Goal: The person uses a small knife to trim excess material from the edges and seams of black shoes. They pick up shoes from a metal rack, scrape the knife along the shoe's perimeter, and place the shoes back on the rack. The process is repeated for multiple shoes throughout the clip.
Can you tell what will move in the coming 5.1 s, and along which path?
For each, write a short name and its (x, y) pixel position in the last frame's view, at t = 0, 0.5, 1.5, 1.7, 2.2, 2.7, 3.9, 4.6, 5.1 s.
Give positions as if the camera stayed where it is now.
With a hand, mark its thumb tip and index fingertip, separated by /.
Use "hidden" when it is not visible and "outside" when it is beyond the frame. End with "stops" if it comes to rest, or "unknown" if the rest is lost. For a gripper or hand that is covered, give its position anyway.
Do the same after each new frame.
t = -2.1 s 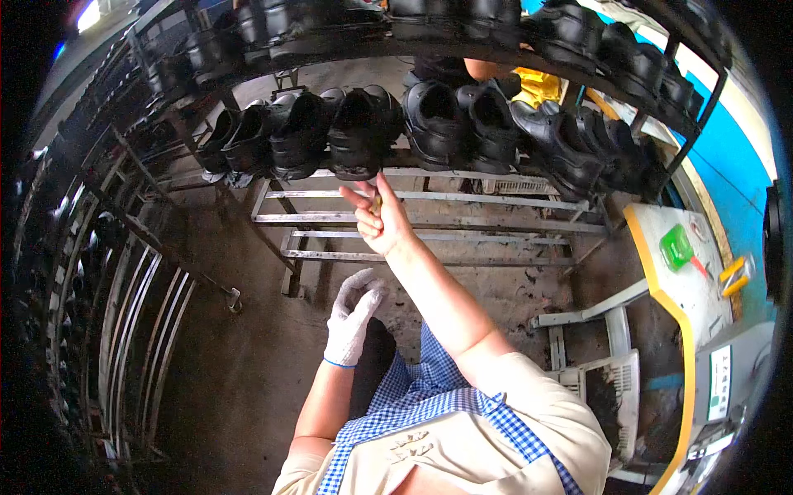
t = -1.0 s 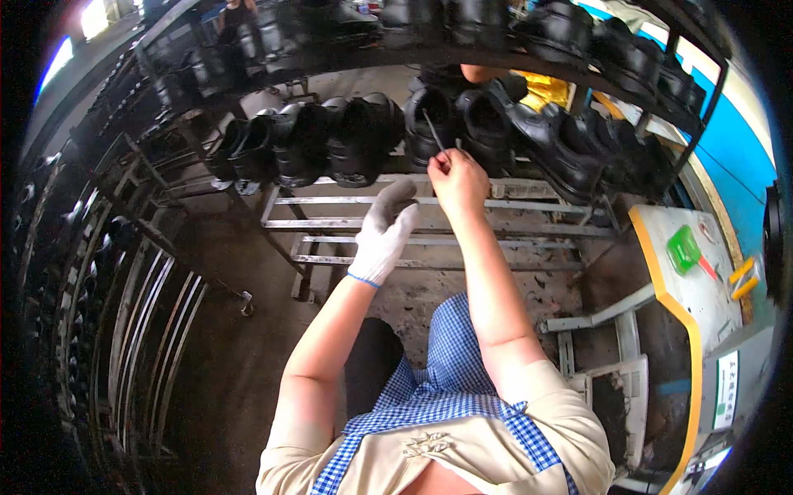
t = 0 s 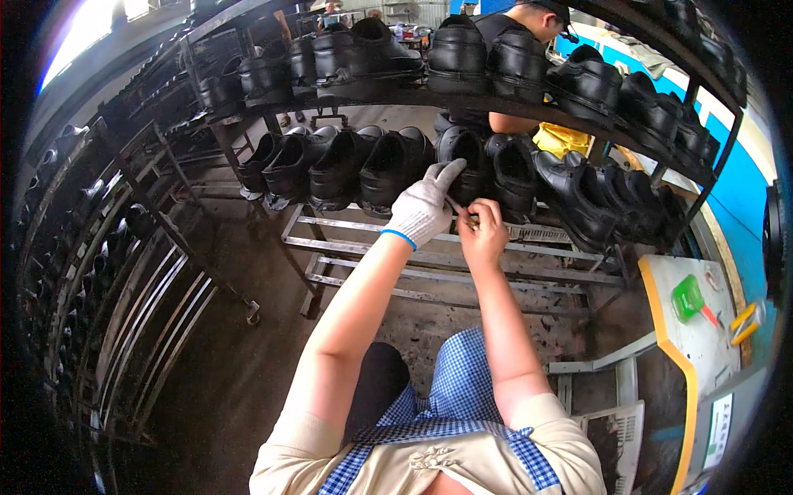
small yellow-handled knife: (462, 210) (458, 272) (460, 213) (460, 222) (450, 265) (456, 343) (561, 299) (539, 318) (503, 322)
pair of black lace-up shoes: (487, 170) (487, 170) (487, 170) (487, 170) (487, 170) (495, 177) (481, 300) (443, 326) (444, 343)
left hand: (453, 209)/(458, 161) (442, 202)/(453, 163) (451, 208)/(455, 164) (450, 214)/(456, 167) (451, 208)/(457, 169) (460, 170)/(472, 150) (448, 329)/(458, 299) (403, 352)/(407, 328) (392, 365)/(413, 343)
right hand: (462, 210)/(472, 211) (447, 269)/(454, 262) (466, 218)/(469, 205) (463, 226)/(467, 211) (444, 278)/(448, 265) (448, 339)/(452, 336) (528, 315)/(542, 286) (507, 317)/(513, 297) (507, 321)/(495, 311)

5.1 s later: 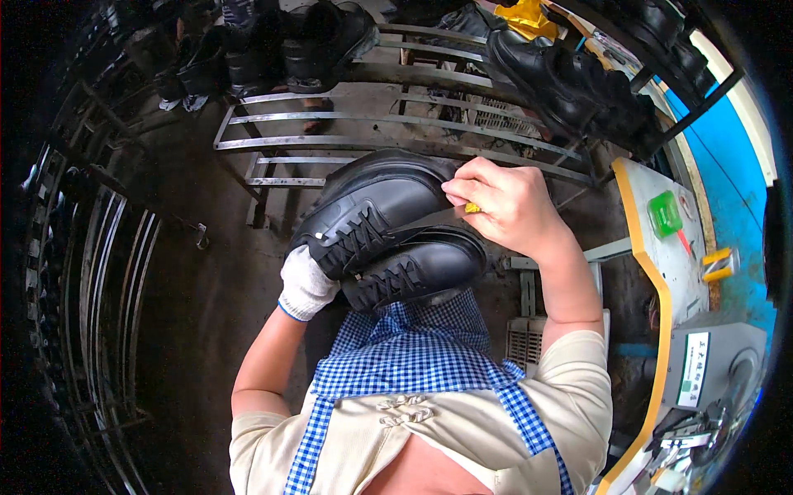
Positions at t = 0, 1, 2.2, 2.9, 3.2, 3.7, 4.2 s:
small yellow-handled knife: (463, 205) (491, 204) (457, 261) (472, 234) (477, 225) (526, 218) (599, 94)
pair of black lace-up shoes: (394, 235) (377, 241) (369, 249) (431, 173) (431, 59) (444, 48) (442, 61)
left hand: (339, 266)/(358, 238) (328, 272)/(338, 245) (321, 272)/(336, 248) (371, 195)/(376, 167) (407, 51)/(384, 50) (455, 20)/(442, 6) (468, 239)/(477, 218)
right hand: (468, 204)/(453, 190) (472, 209)/(478, 196) (467, 260)/(471, 247) (472, 242)/(474, 236) (458, 246)/(457, 240) (509, 229)/(502, 224) (591, 106)/(599, 105)

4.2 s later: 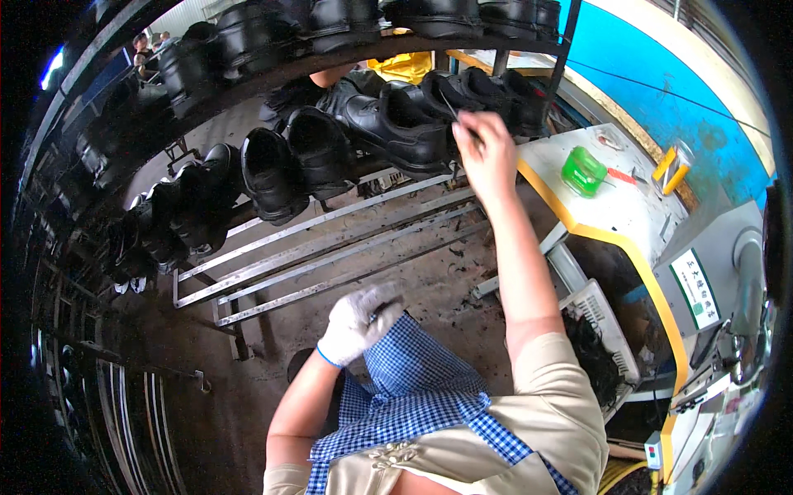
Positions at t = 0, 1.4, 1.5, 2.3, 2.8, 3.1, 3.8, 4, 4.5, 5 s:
small yellow-handled knife: (455, 114) hidden hidden (341, 369) (340, 361) (375, 323) (353, 343) (344, 347) (324, 352) (336, 356)
pair of black lace-up shoes: (415, 121) (415, 265) (408, 268) (330, 364) (323, 375) (332, 366) (324, 387) (320, 392) (344, 398) (342, 393)
left hand: (397, 310)/(398, 289) (329, 328)/(322, 310) (324, 325)/(314, 305) (338, 401)/(317, 392) (358, 385)/(360, 384) (350, 379)/(349, 386) (325, 420)/(306, 401) (324, 424)/(302, 407) (300, 420)/(306, 404) (290, 415)/(295, 397)
right hand: (451, 130)/(462, 122) (467, 291)/(455, 275) (464, 294)/(450, 279) (350, 374)/(358, 365) (354, 369)/(352, 365) (373, 332)/(372, 331) (347, 371)/(338, 348) (348, 382)/(333, 357) (332, 346)/(315, 349) (341, 355)/(322, 352)

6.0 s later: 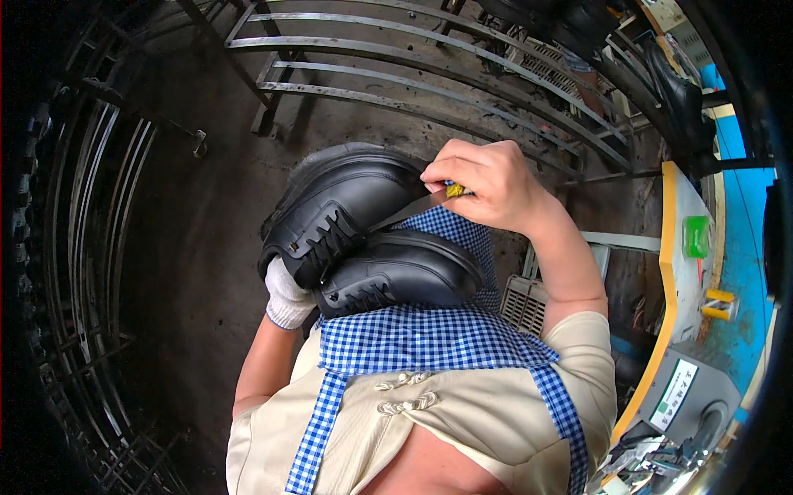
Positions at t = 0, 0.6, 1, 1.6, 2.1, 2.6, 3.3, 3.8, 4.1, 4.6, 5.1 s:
small yellow-handled knife: (424, 203) (417, 205) (426, 210) (412, 212) (483, 175) (490, 234) (438, 249) (463, 226) (478, 212) (454, 222) (449, 214)
pair of black lace-up shoes: (372, 235) (372, 237) (371, 237) (372, 236) (373, 237) (363, 231) (364, 236) (355, 232) (353, 225) (343, 225) (345, 227)
left hand: (294, 234)/(313, 213) (302, 233)/(321, 216) (305, 237)/(321, 219) (302, 232)/(325, 213) (313, 248)/(320, 227) (300, 243)/(311, 226) (298, 248)/(313, 229) (292, 251)/(308, 231) (311, 253)/(314, 228) (317, 268)/(301, 241) (322, 270)/(302, 244)
right hand: (442, 191)/(432, 179) (444, 193)/(446, 180) (439, 198)/(436, 181) (441, 198)/(443, 184) (470, 193)/(476, 185) (469, 237)/(468, 214) (469, 239)/(474, 228) (480, 226)/(485, 218) (458, 224)/(464, 203) (483, 249)/(467, 227) (481, 243)/(465, 221)

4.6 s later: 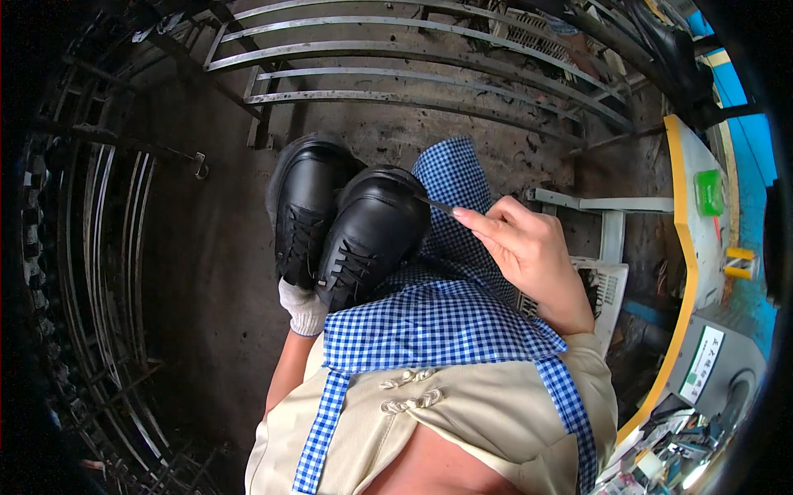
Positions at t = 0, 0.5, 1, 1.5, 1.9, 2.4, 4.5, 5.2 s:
small yellow-handled knife: (444, 208) (436, 201) (399, 186) (438, 201) (449, 209) (455, 207) hidden outside
pair of black lace-up shoes: (343, 225) (347, 227) (352, 226) (352, 227) (353, 229) (363, 234) (618, 121) (618, 0)
left hand: (323, 271)/(304, 247) (329, 272)/(306, 249) (329, 272)/(310, 249) (331, 271)/(312, 249) (327, 272)/(313, 247) (327, 269)/(314, 246) (369, 220)/(375, 204) (378, 243)/(378, 231)
right hand: (478, 232)/(457, 211) (475, 226)/(452, 205) (438, 208)/(414, 186) (475, 223)/(453, 203) (486, 230)/(463, 208) (488, 232)/(470, 209) (622, 195)/(634, 177) (645, 10)/(654, 15)

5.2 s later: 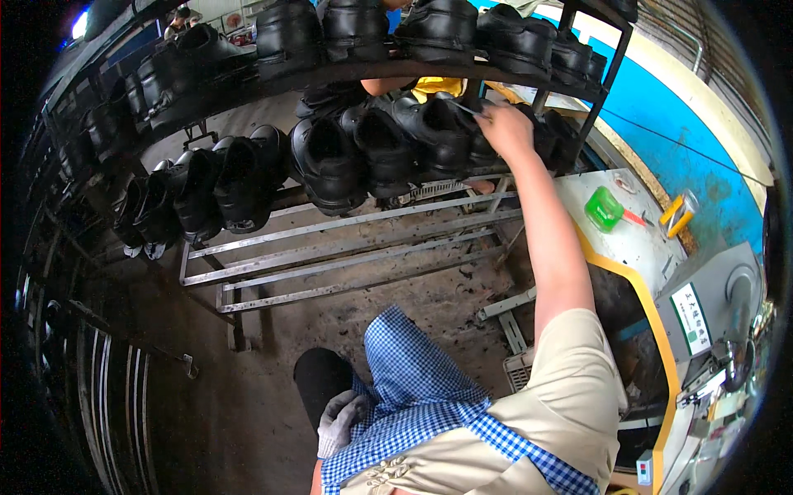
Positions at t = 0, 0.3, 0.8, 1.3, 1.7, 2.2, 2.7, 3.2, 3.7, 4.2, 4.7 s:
small yellow-handled knife: (471, 110) (488, 116) (515, 128) (539, 139) (523, 226) (470, 378) (395, 338) (378, 373) (379, 377) (377, 357) (375, 339)
single black lace-up shoe: (520, 130) (523, 129) (526, 142) (510, 134) (526, 162) (388, 341) (343, 369) (354, 387) (360, 392) (311, 359) (327, 342)
left hand: (354, 402)/(353, 394) (354, 394)/(354, 385) (379, 386)/(378, 376) (381, 393)/(380, 385) (378, 390)/(379, 382) (340, 317)/(342, 308) (327, 352)/(319, 325) (355, 373)/(346, 341) (370, 376)/(359, 348) (265, 337)/(274, 323) (287, 356)/(300, 344)
right hand: (476, 119)/(486, 115) (536, 149)/(551, 138) (531, 158)/(548, 145) (530, 141)/(535, 154) (557, 189)/(560, 191) (455, 390)/(464, 375) (384, 340)/(368, 328) (390, 344)/(376, 341) (395, 356)/(392, 348) (390, 348)/(393, 337) (358, 371)/(350, 304)

